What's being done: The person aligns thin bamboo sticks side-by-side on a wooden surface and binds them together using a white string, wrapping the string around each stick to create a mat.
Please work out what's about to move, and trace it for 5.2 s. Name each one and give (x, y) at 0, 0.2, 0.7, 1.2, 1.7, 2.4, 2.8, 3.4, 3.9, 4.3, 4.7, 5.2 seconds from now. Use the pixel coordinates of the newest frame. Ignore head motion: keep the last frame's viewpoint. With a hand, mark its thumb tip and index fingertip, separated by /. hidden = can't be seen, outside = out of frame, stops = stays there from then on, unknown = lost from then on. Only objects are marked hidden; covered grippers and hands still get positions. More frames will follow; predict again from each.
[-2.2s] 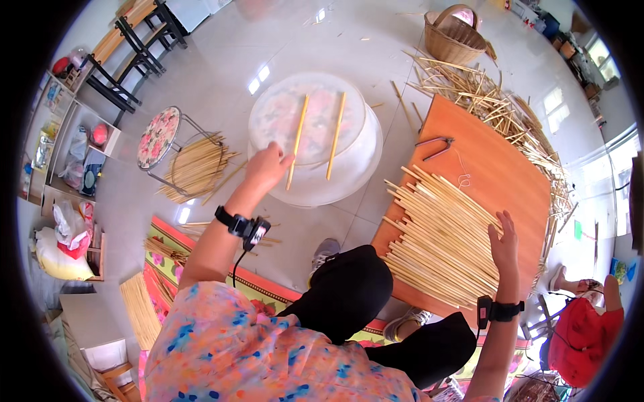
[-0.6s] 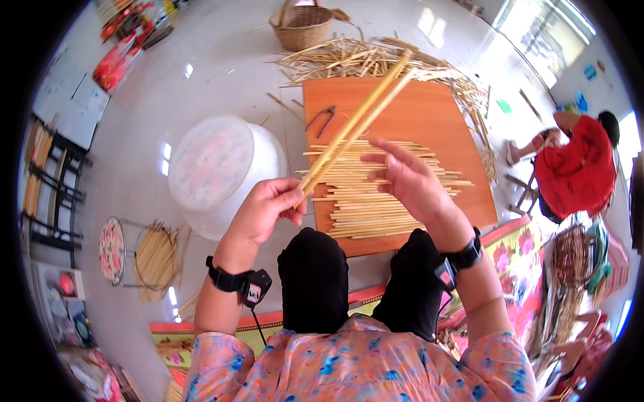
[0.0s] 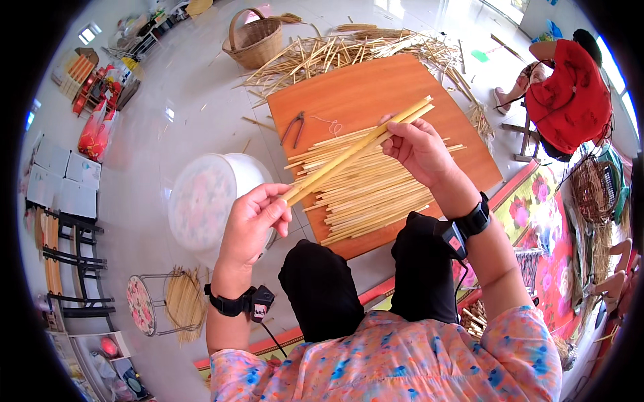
thin bamboo stick: (354, 148) (355, 146) (353, 147) (354, 152) (356, 157) (360, 153) (361, 151) (363, 146) (366, 148) (369, 148) (364, 143) (244, 153)
thin bamboo stick: (358, 154) (359, 152) (355, 155) (358, 168) (358, 165) (363, 160) (364, 158) (366, 153) (369, 154) (371, 154) (367, 150) (365, 157)
left hand: (283, 198)/(292, 191) (273, 179)/(281, 176) (265, 157)/(274, 183) (264, 160)/(273, 186) (265, 168)/(281, 189) (286, 174)/(293, 181) (288, 167)/(293, 181) (295, 168)/(300, 172) (305, 171)/(307, 177) (308, 169)/(309, 177) (292, 161)/(298, 160) (244, 123)/(243, 109)
right hand: (392, 121)/(380, 120) (399, 123)/(389, 123) (407, 129)/(398, 125) (404, 149)/(399, 134) (403, 143)/(397, 136) (411, 136)/(404, 131) (412, 133)/(405, 129) (412, 126)/(404, 127) (413, 129)/(407, 132) (413, 131)/(407, 135) (411, 132)/(404, 131) (399, 131)/(393, 133)

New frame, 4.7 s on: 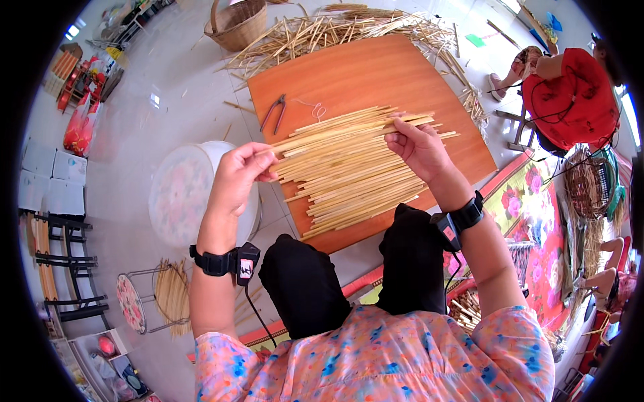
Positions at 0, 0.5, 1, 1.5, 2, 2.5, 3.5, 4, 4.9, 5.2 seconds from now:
thin bamboo stick: (347, 131) (210, 149) (324, 134) (345, 135) (347, 135) (344, 134) (342, 133) (332, 136) (338, 131) (340, 131)
thin bamboo stick: (350, 139) (348, 146) (329, 142) (348, 142) (351, 142) (347, 141) (346, 140) (337, 141) (343, 138) (344, 139)
left hand: (267, 152)/(273, 151) (208, 117)/(207, 100) (335, 107)/(325, 84) (270, 162)/(279, 161) (278, 160)/(283, 152) (271, 152)/(277, 157) (244, 148)/(256, 172) (236, 142)/(257, 181) (254, 150)/(263, 158) (253, 146)/(262, 166)
right hand: (400, 119)/(392, 117) (386, 118)/(379, 120) (335, 127)/(329, 128) (407, 113)/(398, 107) (412, 114)/(405, 113) (411, 118)/(403, 114) (410, 116)/(401, 113) (411, 114)/(404, 113) (415, 112)/(404, 113) (417, 112)/(405, 112)

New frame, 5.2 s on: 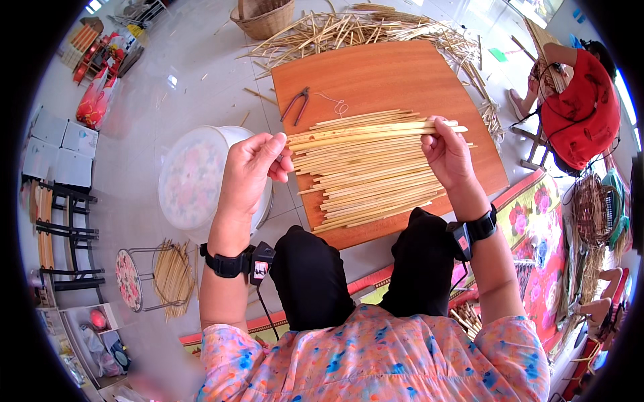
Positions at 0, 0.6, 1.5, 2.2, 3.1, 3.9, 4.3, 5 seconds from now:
thin bamboo stick: (367, 129) (369, 135) (259, 92) (367, 115) (376, 125) (374, 126) stops
left hand: (280, 133)/(286, 154) (347, 146)/(346, 129) (182, 107)/(155, 102) (268, 125)/(276, 124) (287, 133)/(294, 138) (287, 136)/(291, 130) (282, 138)/(287, 131) (284, 142)/(286, 132)
right hand: (442, 119)/(431, 118) (399, 125)/(394, 124) (434, 118)/(425, 118) (438, 110)/(421, 104) (446, 117)/(435, 115) (440, 121)/(433, 118) (436, 124)/(430, 120) (432, 130)/(428, 115)

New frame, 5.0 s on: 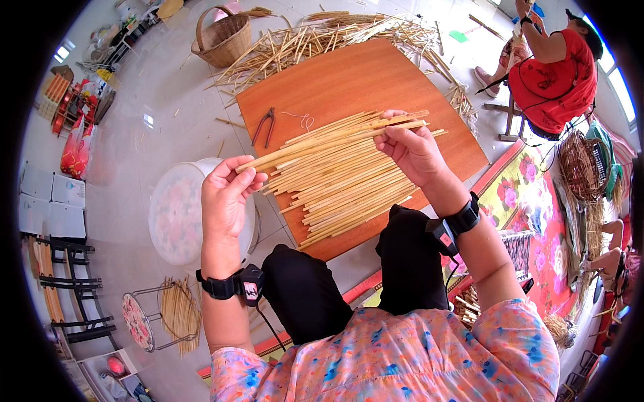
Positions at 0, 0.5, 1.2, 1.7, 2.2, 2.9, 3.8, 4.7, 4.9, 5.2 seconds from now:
thin bamboo stick: (327, 138) (331, 141) (333, 138) (341, 142) (316, 140) (314, 134) (328, 137) (342, 126) (351, 117) (355, 112)
thin bamboo stick: (336, 145) (336, 148) (337, 143) (344, 148) (319, 146) (314, 139) (327, 142) (341, 130) (349, 121) (353, 116)
left hand: (250, 168)/(250, 158) (248, 169)/(251, 161) (258, 163)/(262, 155) (270, 158)/(273, 151) (253, 157)/(256, 149) (283, 135)/(285, 130) (298, 132)/(298, 124) (278, 120)/(278, 118) (289, 118)/(289, 117) (292, 116)/(290, 116)
right hand: (389, 127)/(383, 113) (390, 129)/(388, 119) (397, 119)/(393, 117) (406, 129)/(399, 129) (423, 115)/(412, 116) (320, 135)/(320, 138) (331, 137)/(331, 151) (345, 130)/(347, 140) (352, 120)/(353, 131) (354, 114)/(354, 125)

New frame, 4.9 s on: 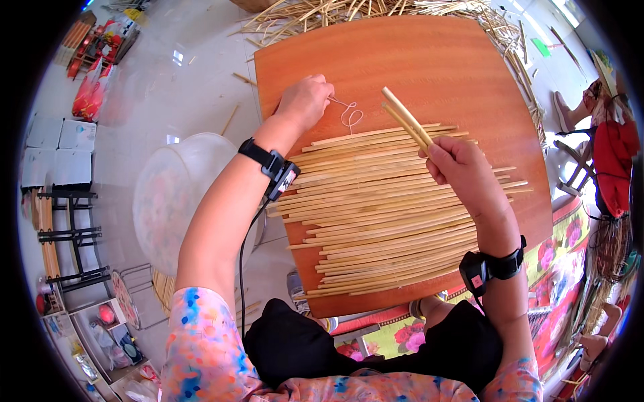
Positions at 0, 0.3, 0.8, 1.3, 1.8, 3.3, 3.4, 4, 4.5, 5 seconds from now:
thin bamboo stick: (427, 139) (435, 132) (449, 127) (455, 123) (453, 125) (446, 129) (443, 130) (444, 129) (428, 121) (419, 131)
thin bamboo stick: (422, 144) (430, 137) (443, 130) (449, 128) (447, 131) (440, 134) (438, 134) (438, 133) (421, 126) (412, 136)
white string with needle: (349, 112) (350, 111) (372, 144) (360, 154) (354, 163) (345, 115) (343, 115) (341, 110) (329, 123) (338, 139)
left hand: (324, 99)/(325, 97) (330, 96)/(327, 95) (329, 171)/(332, 167) (339, 209)/(340, 204) (331, 211)/(331, 205) (321, 100)/(317, 99) (328, 92)/(322, 92) (328, 86)/(324, 87) (301, 100)/(307, 90) (329, 118)/(335, 118)
right hand: (427, 145)/(422, 160) (434, 137)/(427, 151) (447, 128)/(436, 140) (450, 125)/(436, 134) (448, 125)/(434, 133) (443, 131)/(430, 142) (441, 134)/(429, 144) (441, 132)/(430, 143) (424, 126)/(417, 135) (415, 136)/(407, 148)

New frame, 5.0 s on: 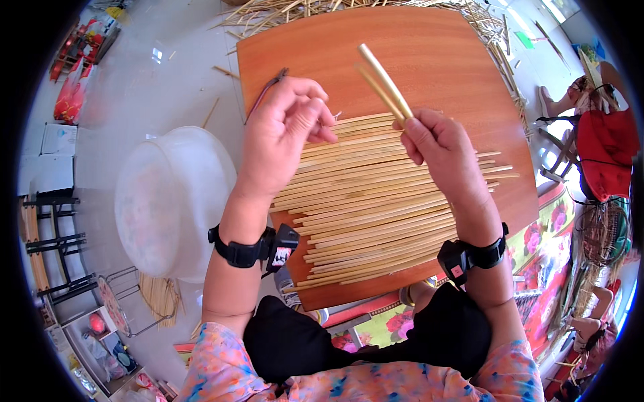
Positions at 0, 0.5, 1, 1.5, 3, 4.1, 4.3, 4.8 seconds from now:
thin bamboo stick: (409, 115) (400, 124) (402, 123) hidden (396, 124) (392, 126) stops
thin bamboo stick: (401, 120) (396, 130) (396, 128) hidden (394, 133) (390, 136) stops
white string with needle: (333, 117) (368, 126) (341, 117) stops
left hand: (320, 100)/(325, 101) (355, 136)/(352, 135) (350, 138)/(355, 129) (356, 141)/(361, 133) (352, 140)/(359, 132) (346, 137)/(353, 131) stops

